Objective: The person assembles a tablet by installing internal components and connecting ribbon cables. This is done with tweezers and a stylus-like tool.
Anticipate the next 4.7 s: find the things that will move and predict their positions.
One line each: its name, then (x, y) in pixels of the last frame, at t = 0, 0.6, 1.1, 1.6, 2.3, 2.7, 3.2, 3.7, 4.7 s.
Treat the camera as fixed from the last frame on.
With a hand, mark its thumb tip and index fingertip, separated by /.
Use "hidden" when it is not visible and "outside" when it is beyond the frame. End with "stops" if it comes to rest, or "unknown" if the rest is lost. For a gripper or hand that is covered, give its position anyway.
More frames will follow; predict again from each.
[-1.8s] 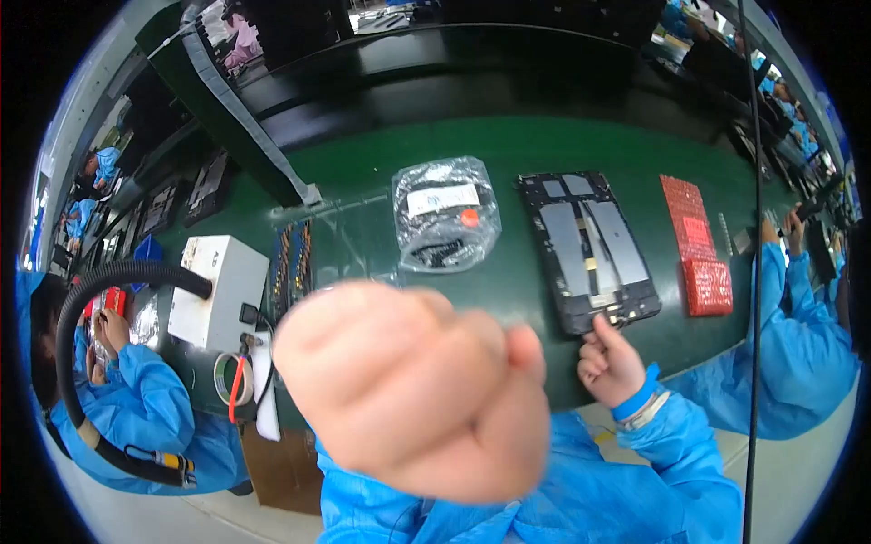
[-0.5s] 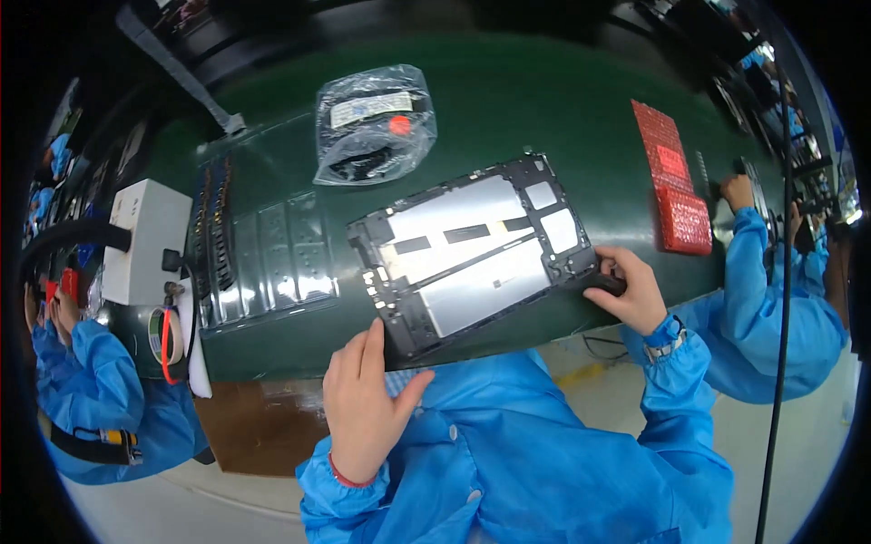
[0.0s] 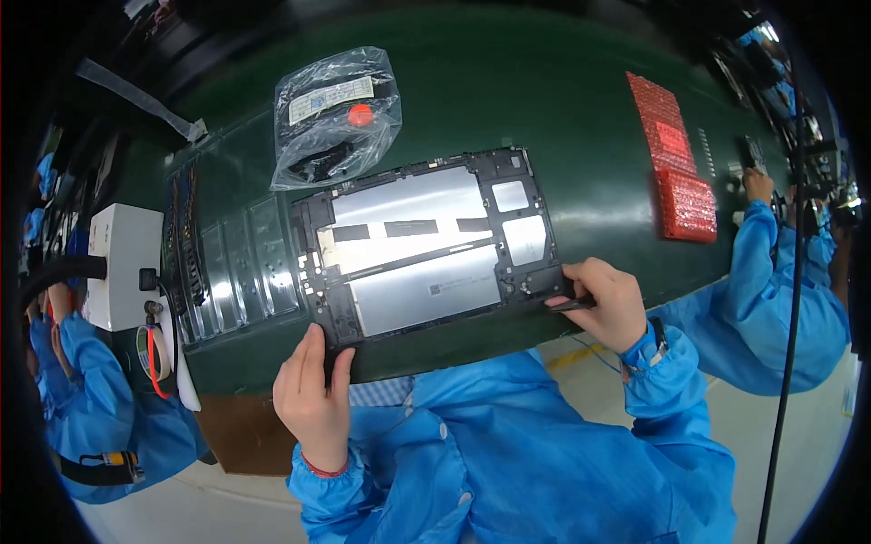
black tweezers: (572, 305) (498, 213) (401, 114) (403, 139) (402, 137) (405, 135) (400, 140) (401, 135) (397, 158)
left hand: (340, 351)/(313, 328) (235, 223)/(236, 198) (279, 151)/(283, 133) (289, 161)/(295, 141) (293, 162)/(301, 146) (295, 163)/(301, 148) (314, 165)/(311, 149) (310, 164)/(311, 149) (316, 176)/(315, 152)
right hand: (556, 306)/(565, 276) (599, 253)/(587, 218) (353, 133)/(342, 107) (377, 155)/(365, 136) (374, 153)/(363, 136) (374, 155)/(363, 135) (368, 157)/(355, 134) (369, 158)/(354, 134) (371, 178)/(357, 166)

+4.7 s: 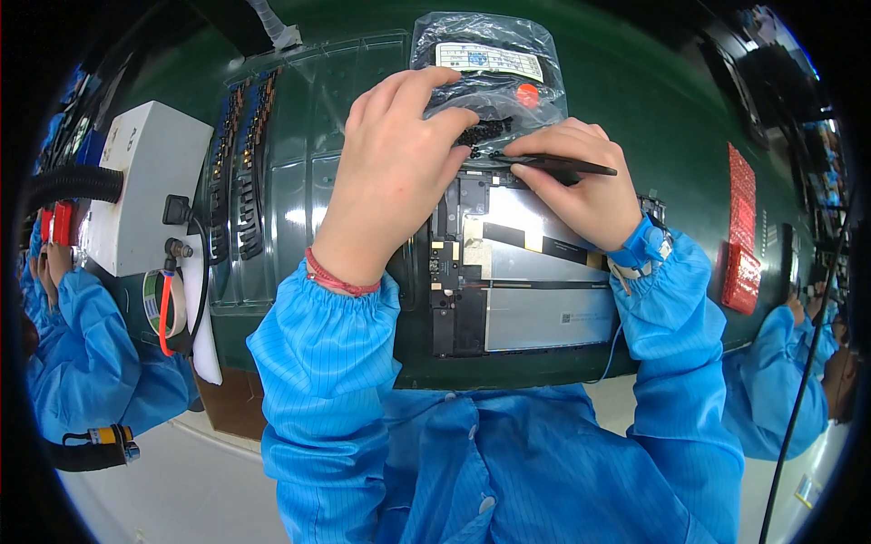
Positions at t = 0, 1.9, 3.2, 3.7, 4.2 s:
black tweezers: (561, 163) (218, 402) (637, 199) (643, 199) (680, 209)
left hand: (455, 144)/(467, 117) (197, 422)/(187, 398) (536, 199)/(562, 182) (542, 191)/(562, 157) (521, 196)/(548, 167)
right hand: (520, 171)/(511, 152) (193, 422)/(191, 417) (595, 199)/(593, 184) (599, 197)/(598, 182) (646, 200)/(639, 200)

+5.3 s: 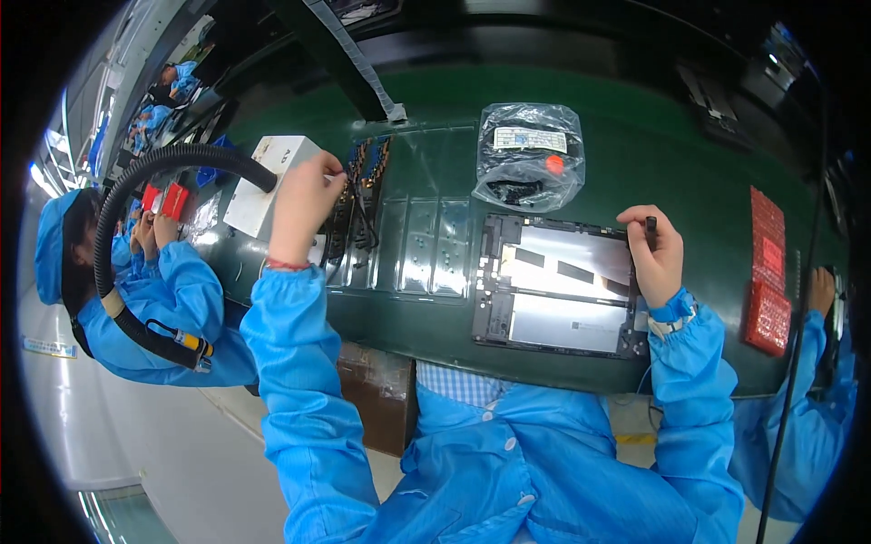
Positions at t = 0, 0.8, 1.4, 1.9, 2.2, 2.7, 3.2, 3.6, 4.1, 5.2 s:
black tweezers: (652, 231) (667, 227) (624, 262) (608, 260) (598, 263) (583, 276) (607, 266) (619, 269) (630, 269) (655, 275)
black ribbon cable: (357, 207) (632, 192) (610, 200) (604, 197) (603, 205) (569, 214) (587, 222) (594, 208) (606, 216) (604, 227)
left hand: (339, 177)/(333, 168) (612, 253)/(625, 249) (591, 226)/(596, 213) (586, 223)/(598, 211) (582, 225)/(593, 215) (551, 212)/(557, 207) (314, 381)/(312, 378) (309, 331)/(317, 323) (584, 196)/(589, 175) (591, 222)/(605, 198)
right hand: (631, 221)/(622, 218) (624, 221)/(613, 213) (603, 252)/(598, 221) (597, 244)/(594, 216) (601, 249)/(596, 228) (587, 258)/(578, 227) (596, 249)/(589, 217) (598, 246)/(592, 235) (596, 263)/(590, 252) (606, 248)/(610, 233)

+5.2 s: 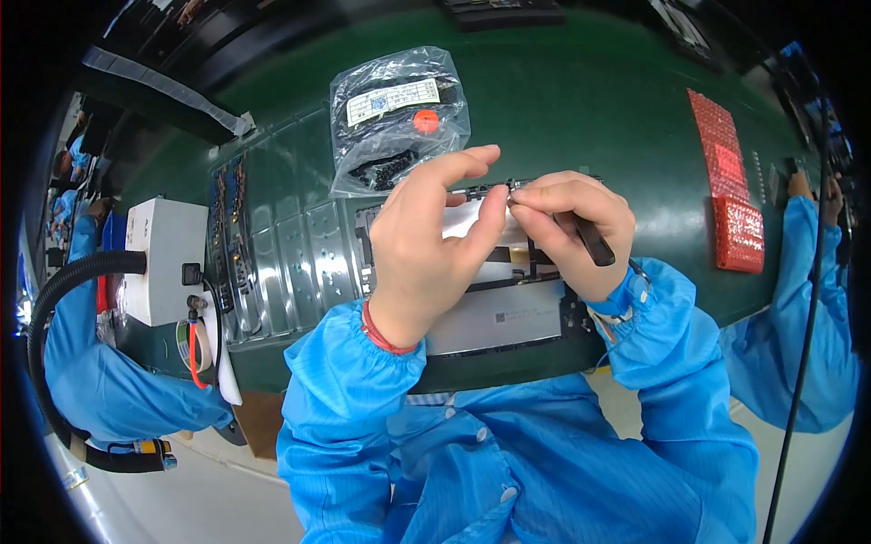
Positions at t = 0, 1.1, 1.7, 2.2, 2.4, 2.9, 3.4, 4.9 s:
black tweezers: (591, 238) (610, 207) (693, 169) (509, 224) (503, 238) (509, 231) (638, 210) (600, 204)
black ribbon cable: (504, 190) (551, 222) (611, 171) (480, 191) (477, 192) (509, 200) (538, 209) (554, 204)
left hand: (484, 187)/(493, 152) (278, 128)/(276, 127) (257, 87)/(268, 62) (442, 168)/(477, 129) (431, 170)/(467, 125) (459, 179)/(492, 152) (448, 206)/(486, 186) (485, 228)/(504, 219)
right hand: (513, 216)/(513, 196) (547, 176)/(546, 166) (613, 131)/(602, 117) (516, 198)/(504, 186) (514, 205)/(499, 194) (505, 207)/(503, 196) (620, 209)/(612, 178) (594, 198)/(591, 176)

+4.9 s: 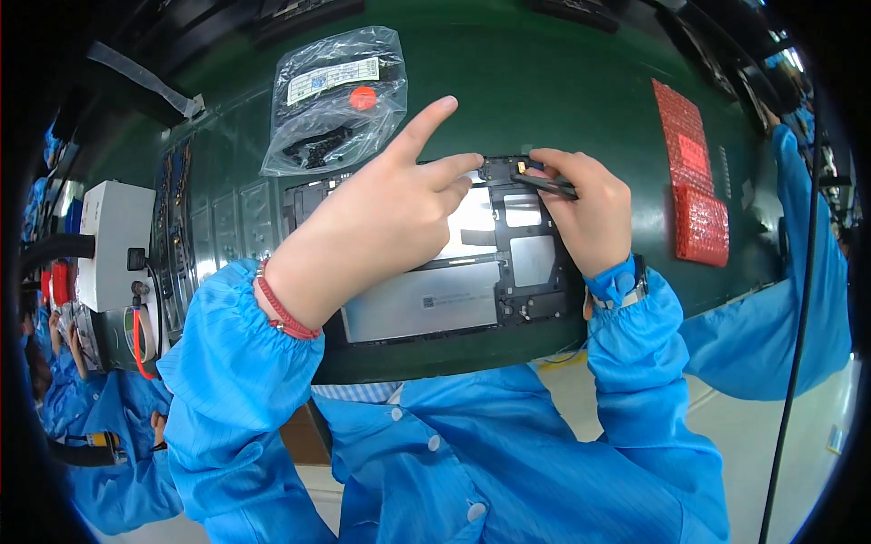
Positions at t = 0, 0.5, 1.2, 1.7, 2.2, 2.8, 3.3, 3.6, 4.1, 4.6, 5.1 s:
black tweezers: (547, 185) (573, 172) (601, 162) (581, 173) (573, 171) (575, 173) (574, 178) (570, 175) (601, 165) (557, 176) (556, 181)
black ribbon cable: (495, 184) (478, 183) (476, 180) (479, 183) (478, 182) (477, 183) (476, 187) (477, 184) (475, 177) (475, 181) (492, 180)
left hand: (417, 207)/(440, 199) (388, 206)/(404, 185) (395, 192)/(412, 187) (396, 189)/(412, 186) (392, 184)/(413, 181) (380, 190)/(406, 182) (363, 195)/(419, 170) (368, 203)/(421, 179) (370, 203)/(420, 177) (384, 199)/(425, 178) (417, 195)/(438, 198)
right hand: (540, 179)/(538, 155) (538, 170)/(537, 151) (540, 157)/(540, 137) (541, 171)/(542, 157) (539, 170)/(543, 154) (544, 172)/(546, 153) (541, 174)/(542, 155) (541, 172)/(541, 156) (545, 162)/(542, 147) (543, 176)/(542, 151) (545, 182)/(542, 153)

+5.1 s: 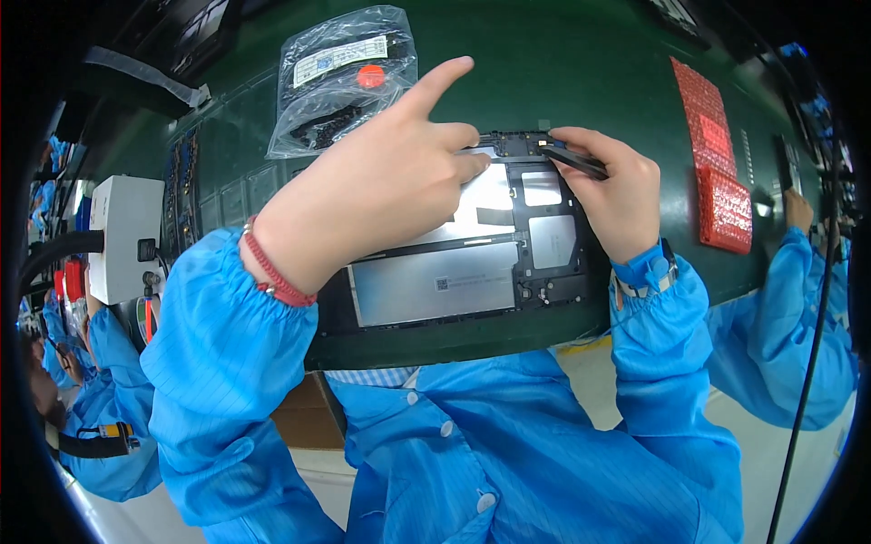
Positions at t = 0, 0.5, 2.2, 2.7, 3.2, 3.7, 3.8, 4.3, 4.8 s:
opened tablet: (449, 234) (449, 234) (521, 199) (476, 213) (445, 176) (452, 233) (456, 233) (438, 244) (467, 235)
black tweezers: (573, 160) (599, 142) hidden hidden (484, 81) (453, 186) (455, 183) (577, 167) (668, 233)
black ribbon cable: (506, 159) (485, 164) hidden hidden hidden hidden (450, 161) (466, 170) (508, 149)
black work pad: hidden hidden (295, 299) (295, 299) (295, 299) (295, 299) (295, 299) (411, 364) (454, 349)
left hand: (428, 176)/(450, 179) (387, 204)/(420, 168) (470, 346)/(520, 299) (439, 362)/(499, 321) (547, 286)/(553, 246) (472, 382)/(494, 330) (439, 425)/(461, 363) (348, 358)/(315, 318) (347, 360)/(320, 323)
right hand: (562, 162)/(558, 131) (576, 143)/(547, 104) (524, 40)/outside unknown

